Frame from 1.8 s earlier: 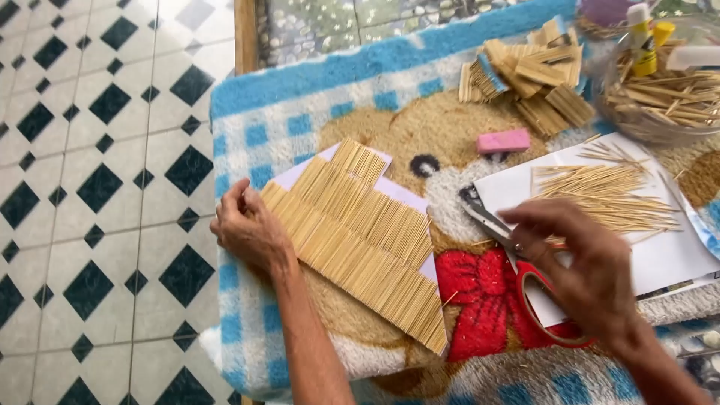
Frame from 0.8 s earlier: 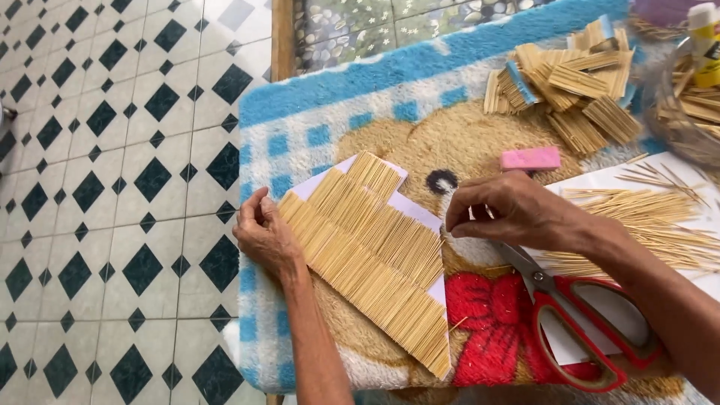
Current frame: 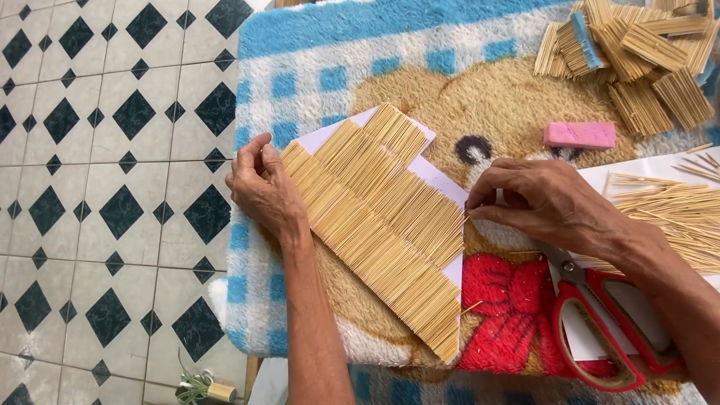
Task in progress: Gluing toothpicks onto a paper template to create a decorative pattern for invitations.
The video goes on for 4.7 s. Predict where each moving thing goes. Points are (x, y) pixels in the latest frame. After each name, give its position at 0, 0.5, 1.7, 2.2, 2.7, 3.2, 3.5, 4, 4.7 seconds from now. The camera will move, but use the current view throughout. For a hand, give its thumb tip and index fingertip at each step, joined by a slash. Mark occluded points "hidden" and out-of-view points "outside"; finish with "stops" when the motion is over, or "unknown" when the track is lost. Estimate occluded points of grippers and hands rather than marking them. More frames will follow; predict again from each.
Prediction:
right hand: (475, 218)/(469, 210) (464, 246)/(440, 241) (487, 225)/(477, 227) (510, 198)/(505, 197) outside outside (719, 260)/outside outside (607, 148)/(611, 119)

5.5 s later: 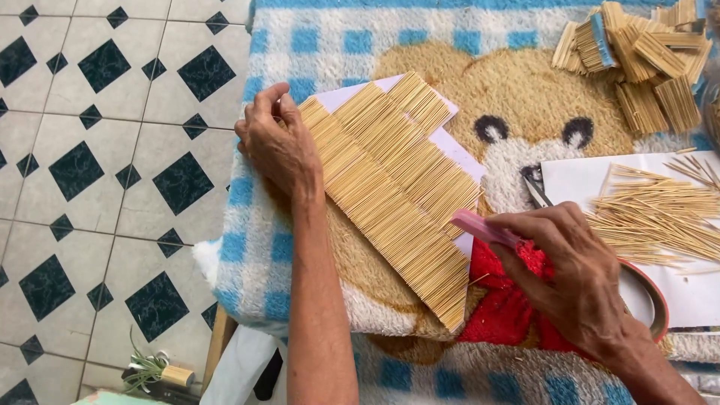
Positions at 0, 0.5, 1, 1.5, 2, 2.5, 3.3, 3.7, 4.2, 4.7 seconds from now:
red-handled scissors: (591, 264) (591, 264) (591, 264) (591, 264) (591, 264) (591, 264) (591, 264) (591, 264) (646, 277) (575, 248)
pink eraser: (485, 228) (477, 228) (473, 227) (477, 222) (566, 170) (572, 165) stops
right hand: (493, 247)/(496, 216) (484, 240)/(482, 219) (484, 242)/(473, 221) (481, 234)/(483, 213) (581, 176)/(592, 160) (482, 225)/(475, 215) (625, 178)/(632, 176) (588, 334)/(604, 269) (676, 332)/(661, 287) (598, 280)/(604, 230)

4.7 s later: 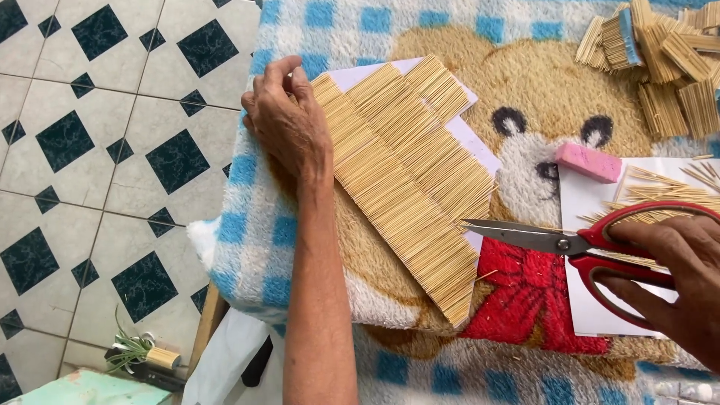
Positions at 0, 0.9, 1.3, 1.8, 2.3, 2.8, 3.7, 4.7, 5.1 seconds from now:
red-handled scissors: (587, 244) (577, 236) (584, 237) outside outside (662, 275) (599, 242) stops
left hand: (297, 73)/(300, 62) (300, 74)/(302, 61) (301, 71)/(303, 61) (302, 74)/(305, 54) (294, 82)/(302, 65) (299, 89)/(302, 66) (302, 82)/(304, 61) (297, 73)/(299, 61) (297, 75)/(301, 62)
right hand: (606, 278)/(616, 228) (607, 257)/(609, 211) (623, 261)/(618, 212) outside outside (645, 303)/(659, 267) (568, 259)/(562, 233) (521, 218)/(502, 188) (514, 207)/(502, 188)

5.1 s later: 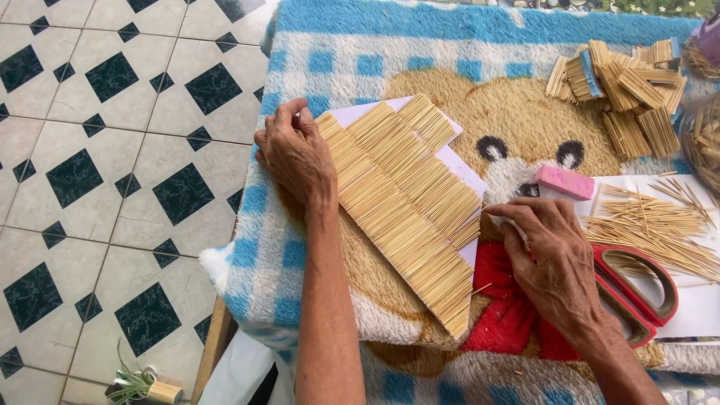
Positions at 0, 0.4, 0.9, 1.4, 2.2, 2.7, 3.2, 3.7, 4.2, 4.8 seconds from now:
right hand: (504, 226)/(492, 209) (505, 216)/(503, 207) (493, 208)/(499, 210) (489, 208)/(497, 214) (488, 203)/(493, 207) (509, 210)/(507, 200) (510, 238)/(487, 219) (511, 241)/(483, 219) (504, 241)/(480, 219) (500, 241)/(473, 225)

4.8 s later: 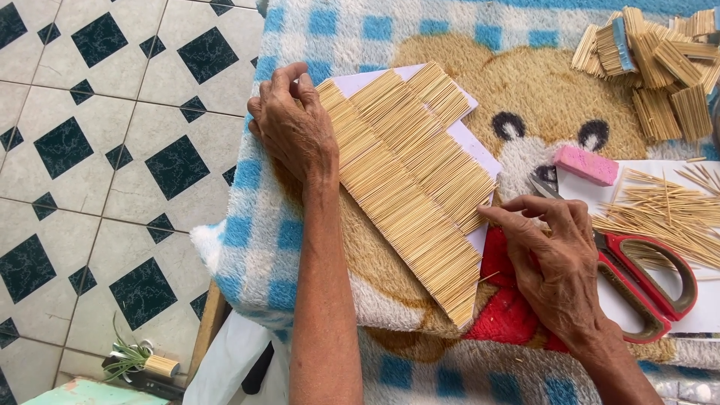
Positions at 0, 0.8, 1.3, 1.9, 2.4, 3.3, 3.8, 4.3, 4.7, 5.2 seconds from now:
right hand: (514, 228)/(487, 210) (514, 224)/(488, 208) (514, 224)/(489, 206) (514, 226)/(496, 210) (520, 232)/(511, 215) (527, 231)/(508, 223) (527, 226)/(506, 221) (527, 222)/(507, 219) (526, 222)/(508, 218) (528, 220)/(510, 210)

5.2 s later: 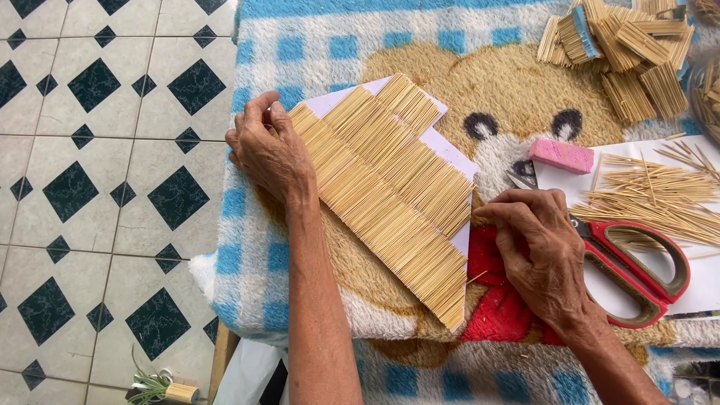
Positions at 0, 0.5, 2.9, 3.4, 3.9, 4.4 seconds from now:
translucent glue bottle with blue label: hidden hidden outside (684, 123) (623, 94) (706, 53)
left hand: (275, 105)/(275, 98) (274, 108)/(275, 95) (276, 122)/(277, 105) (276, 114)/(282, 100) stops
right hand: (498, 219)/(479, 212) (499, 223)/(476, 204) outside (692, 157)/(692, 81) (630, 122)/(643, 70) (710, 102)/outside

